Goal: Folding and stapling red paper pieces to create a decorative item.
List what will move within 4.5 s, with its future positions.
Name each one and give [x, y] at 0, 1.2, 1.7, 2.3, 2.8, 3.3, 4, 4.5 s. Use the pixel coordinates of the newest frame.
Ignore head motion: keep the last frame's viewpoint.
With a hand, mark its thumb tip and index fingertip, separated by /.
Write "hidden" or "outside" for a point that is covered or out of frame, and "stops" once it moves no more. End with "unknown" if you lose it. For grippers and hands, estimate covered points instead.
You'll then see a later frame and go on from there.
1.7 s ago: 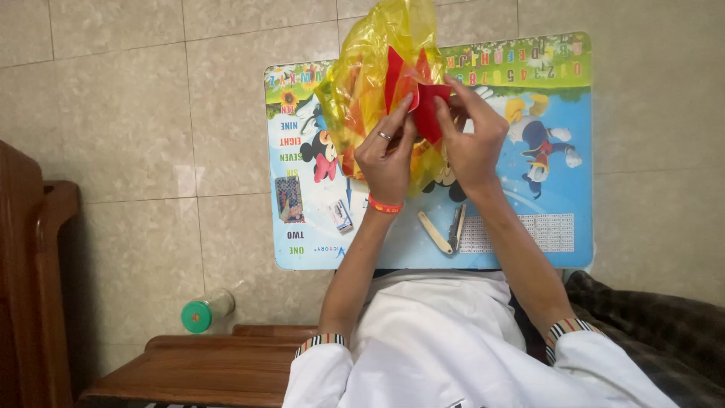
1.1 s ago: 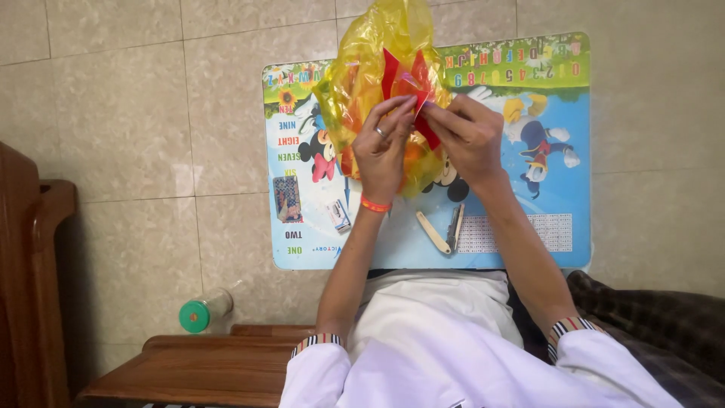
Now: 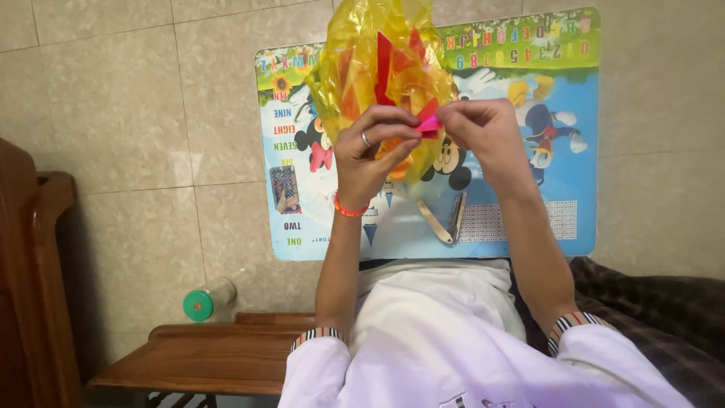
red folded paper piece: [428, 120] [446, 93] [451, 90] [450, 93] [452, 105] [450, 99] [452, 103] [443, 112]
left hand: [419, 144]/[416, 132] [413, 128]/[414, 114] [414, 128]/[414, 116] [421, 137]/[419, 122] [406, 128]/[411, 119] [410, 118]/[408, 102] [419, 116]/[423, 102] [423, 120]/[423, 104]
right hand: [445, 114]/[436, 118] [432, 126]/[430, 111] [436, 126]/[428, 117] [438, 120]/[430, 109] [429, 128]/[421, 115] [435, 123]/[422, 112] [440, 118]/[432, 109] [465, 103]/[437, 107]

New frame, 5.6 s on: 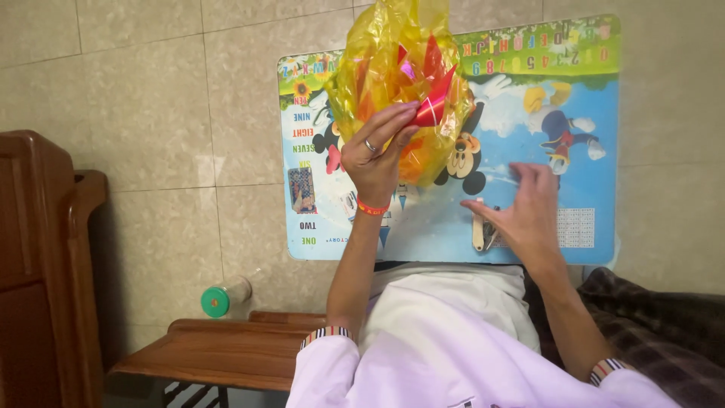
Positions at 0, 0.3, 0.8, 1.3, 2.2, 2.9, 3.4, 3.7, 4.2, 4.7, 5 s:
red folded paper piece: [435, 102] [434, 102] [455, 115] [472, 125] [452, 120] [465, 123] [470, 127] [467, 128] [487, 120] [495, 118] [485, 112]
cream stapler: [484, 229] [492, 198] [498, 147] [499, 138] [508, 126] [500, 145] [501, 146] [498, 149] [485, 153] stops
left hand: [418, 128]/[411, 110] [418, 125]/[411, 108] [433, 140]/[430, 121] [446, 160]/[448, 138] [428, 153]/[423, 131] [441, 159]/[437, 138] [447, 165]/[445, 144] [446, 164]/[444, 141] [449, 157]/[452, 132] [449, 146]/[448, 131] [445, 142]/[444, 129]
right hand: [465, 205]/[513, 166] [470, 208]/[500, 170] [498, 141]/[483, 120] [503, 137]/[477, 120] [518, 133]/[506, 108] [509, 146]/[489, 135] [508, 147]/[492, 130] [504, 149]/[497, 122] [485, 170]/[487, 112] [479, 167]/[495, 112] [470, 167]/[473, 124]

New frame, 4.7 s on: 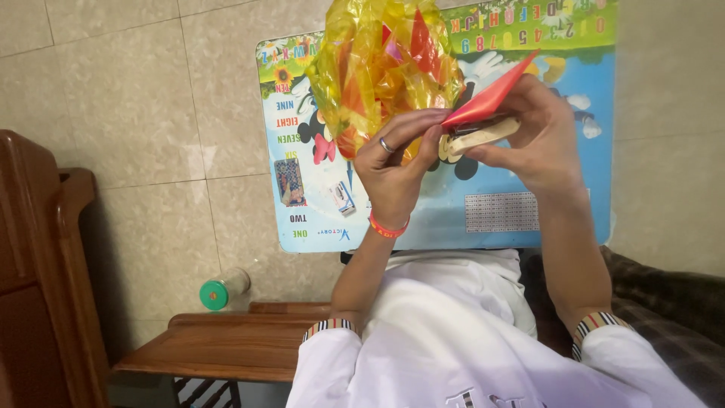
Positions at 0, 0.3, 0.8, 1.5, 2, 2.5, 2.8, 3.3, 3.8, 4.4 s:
red folded paper piece: [487, 100] [476, 93] [473, 104] [476, 108] [473, 109] [494, 110] [504, 115] [505, 110] [508, 125] [442, 137]
cream stapler: [478, 136] [474, 134] [473, 141] [484, 138] [478, 139] [481, 146] [487, 149] [486, 145] [472, 147] [471, 162]
left hand: [439, 131]/[438, 116] [435, 127]/[433, 113] [436, 125]/[433, 114] [444, 134]/[439, 118] [474, 135]/[441, 78] [463, 158]/[467, 138] [468, 154]/[494, 100] [474, 145]/[506, 97] [469, 150]/[508, 128] [414, 142]/[428, 142]
right hand: [472, 152]/[488, 93] [463, 152]/[465, 106] [456, 147]/[457, 112] [477, 134]/[463, 120] [472, 138]/[462, 116] [470, 150]/[476, 114] [472, 155]/[483, 120] [481, 164]/[480, 119] [489, 159]/[480, 125] [433, 171]/[439, 131]

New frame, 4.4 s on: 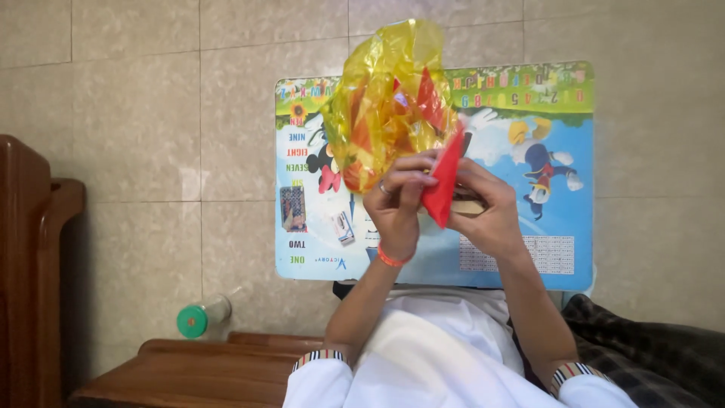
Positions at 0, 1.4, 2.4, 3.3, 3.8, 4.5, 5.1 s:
red folded paper piece: [443, 179] [469, 168] [441, 189] [441, 189] [397, 217] [470, 144] [476, 147]
red folded paper piece: hidden hidden [403, 96] [393, 113] [394, 113] [397, 119] [398, 120]
cream stapler: [467, 204] [527, 145] stops
left hand: [418, 182]/[430, 182] [464, 184]/[459, 141] [393, 157]/[383, 120] [406, 147]/[397, 124] [398, 138]/[398, 125] [383, 137]/[380, 124] [384, 135]/[381, 124]
right hand: [432, 210]/[439, 174] [462, 181]/[470, 154] [468, 168]/[482, 155] [413, 197]/[423, 186] [400, 227]/[401, 217] [459, 163]/[467, 163] [474, 159]/[477, 157]

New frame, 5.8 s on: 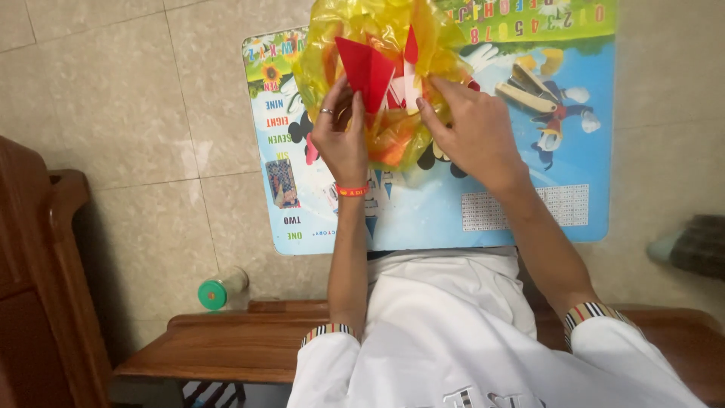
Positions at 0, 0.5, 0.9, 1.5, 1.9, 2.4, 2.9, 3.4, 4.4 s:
red folded paper piece: [365, 70] [384, 90] [425, 118] [414, 126] [435, 128] [433, 137] [435, 138] [442, 130] [455, 123]
left hand: [358, 96]/[343, 75] [376, 114]/[362, 98] [410, 140]/[411, 120] [394, 128]/[383, 103] [419, 138]/[413, 106] [416, 133]/[415, 115] [413, 130]/[405, 98] [424, 126]/[427, 104] [438, 163]/[432, 149]
right hand: [422, 104]/[432, 78] [395, 119]/[411, 85] [429, 111]/[431, 99] [438, 123]/[435, 103] [446, 108]/[448, 87] [444, 123]/[439, 104] [445, 122]/[436, 105] [445, 132]/[451, 122] [475, 143]/[479, 131]

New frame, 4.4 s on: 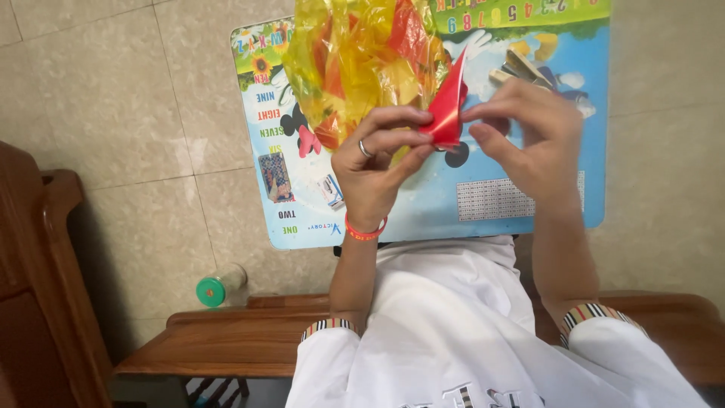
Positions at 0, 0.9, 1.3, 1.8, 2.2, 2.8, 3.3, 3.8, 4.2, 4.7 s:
red folded paper piece: [447, 109] [484, 111] [466, 127] [461, 136] [474, 135] [483, 149] [498, 140] [484, 152] [494, 170] [496, 156]
left hand: [431, 151]/[425, 137] [427, 147]/[420, 128] [441, 163]/[425, 139] [439, 157]/[421, 141] [437, 151]/[428, 142] [432, 155]/[427, 151] [451, 173]/[445, 164] [430, 174]/[421, 169] [434, 183]/[425, 174] [440, 173]/[434, 164]
right hand: [470, 130]/[474, 117] [452, 150]/[458, 129] [457, 151]/[454, 142] [448, 157]/[450, 146] [441, 162]/[445, 147] [440, 168]/[443, 160] [486, 164]/[459, 156] [479, 188]/[470, 153] [471, 199]/[468, 186] [445, 177]/[450, 168]

